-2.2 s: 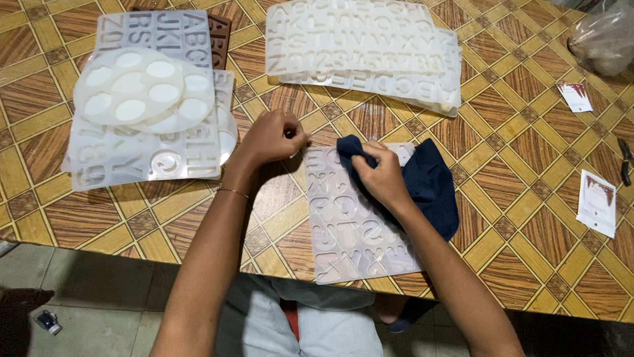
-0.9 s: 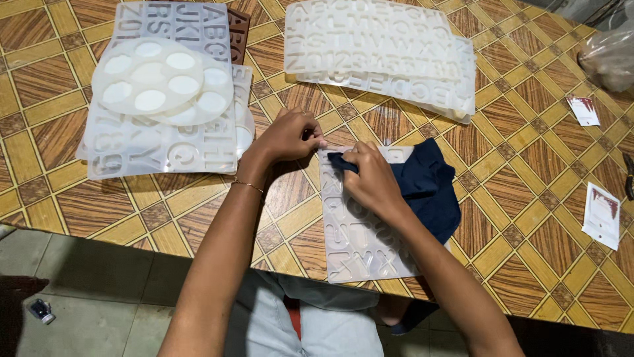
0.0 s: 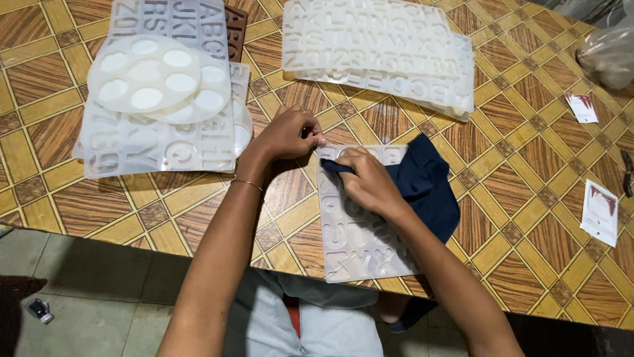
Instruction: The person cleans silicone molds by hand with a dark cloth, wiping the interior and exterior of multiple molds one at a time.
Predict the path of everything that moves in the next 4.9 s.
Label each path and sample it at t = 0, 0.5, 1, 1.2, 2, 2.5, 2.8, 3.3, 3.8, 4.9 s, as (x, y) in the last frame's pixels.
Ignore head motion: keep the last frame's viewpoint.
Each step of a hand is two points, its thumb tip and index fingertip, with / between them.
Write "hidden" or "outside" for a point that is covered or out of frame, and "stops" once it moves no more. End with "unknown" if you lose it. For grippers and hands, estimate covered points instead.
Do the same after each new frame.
dark navy cloth: (424, 184) (420, 186) (510, 191) (539, 161) (510, 164) (510, 172) (511, 176) (512, 179) (506, 183) (512, 196)
left hand: (323, 143)/(315, 141) (323, 142)/(314, 141) (321, 131)/(319, 132) (322, 106)/(325, 112) (385, 176)/(392, 146) stops
right hand: (343, 171)/(338, 177) (343, 169)/(334, 171) (574, 134)/(578, 128) (547, 115)/(553, 116) (447, 170)/(421, 168) (455, 179)/(426, 173) (451, 190)/(427, 182) (455, 169)/(433, 159) (441, 179)/(428, 168) (434, 191)/(436, 194)

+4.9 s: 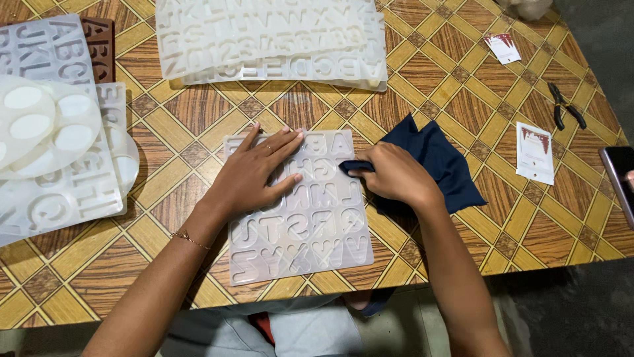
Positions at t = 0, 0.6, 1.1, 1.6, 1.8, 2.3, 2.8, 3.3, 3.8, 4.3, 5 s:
dark navy cloth: (433, 165) (432, 165) (422, 167) (421, 167) (425, 168) (428, 168) (432, 166) (414, 166) (417, 171) (410, 197) (409, 199)
left hand: (301, 178)/(305, 137) (300, 178)/(304, 139) (300, 179)/(305, 140) (301, 179)/(305, 139) (301, 180)/(305, 140) (300, 179)/(303, 138) (301, 180)/(305, 140) (299, 180)/(314, 160) stops
right hand: (357, 176)/(361, 178) (353, 161)/(353, 165) (343, 169)/(342, 175) (344, 157)/(348, 168) (350, 148)/(350, 161) (364, 185)/(356, 178) (366, 175)/(361, 175) (346, 167)/(329, 161) (353, 175)/(326, 166) (348, 178)/(348, 190) (340, 192)/(317, 177)

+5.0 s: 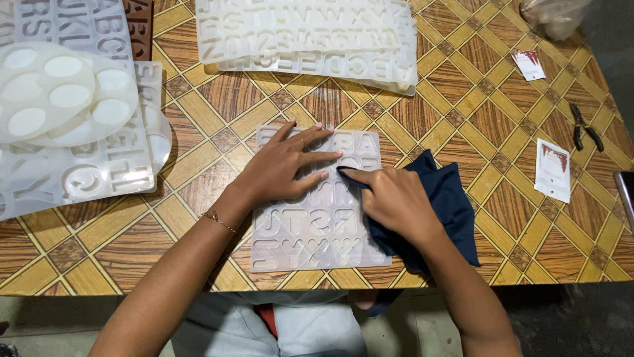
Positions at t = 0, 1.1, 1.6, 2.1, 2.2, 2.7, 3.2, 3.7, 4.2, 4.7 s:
left hand: (326, 176)/(340, 158) (327, 175)/(340, 157) (328, 175)/(340, 157) (327, 175)/(341, 158) (326, 175)/(340, 158) (328, 175)/(341, 157) (330, 182)/(339, 152) (331, 186)/(335, 144) stops
right hand: (367, 191)/(344, 174) (372, 190)/(361, 179) (372, 172)/(371, 183) (373, 173)/(370, 181) (372, 173)/(368, 183) (364, 180)/(349, 180) (360, 164)/(343, 151) (343, 191)/(334, 169) (350, 187)/(347, 188) (348, 173)/(355, 183)

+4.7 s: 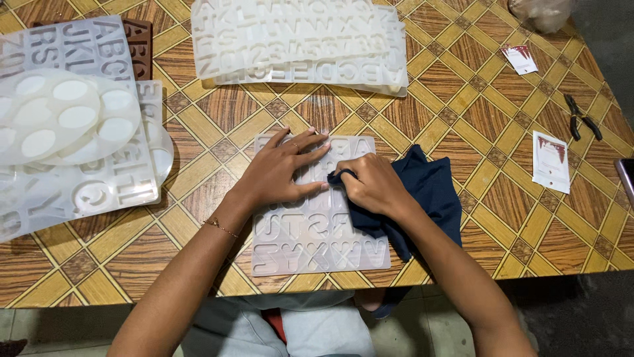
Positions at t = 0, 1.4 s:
right hand: (343, 175)/(350, 185) (335, 174)/(339, 177)

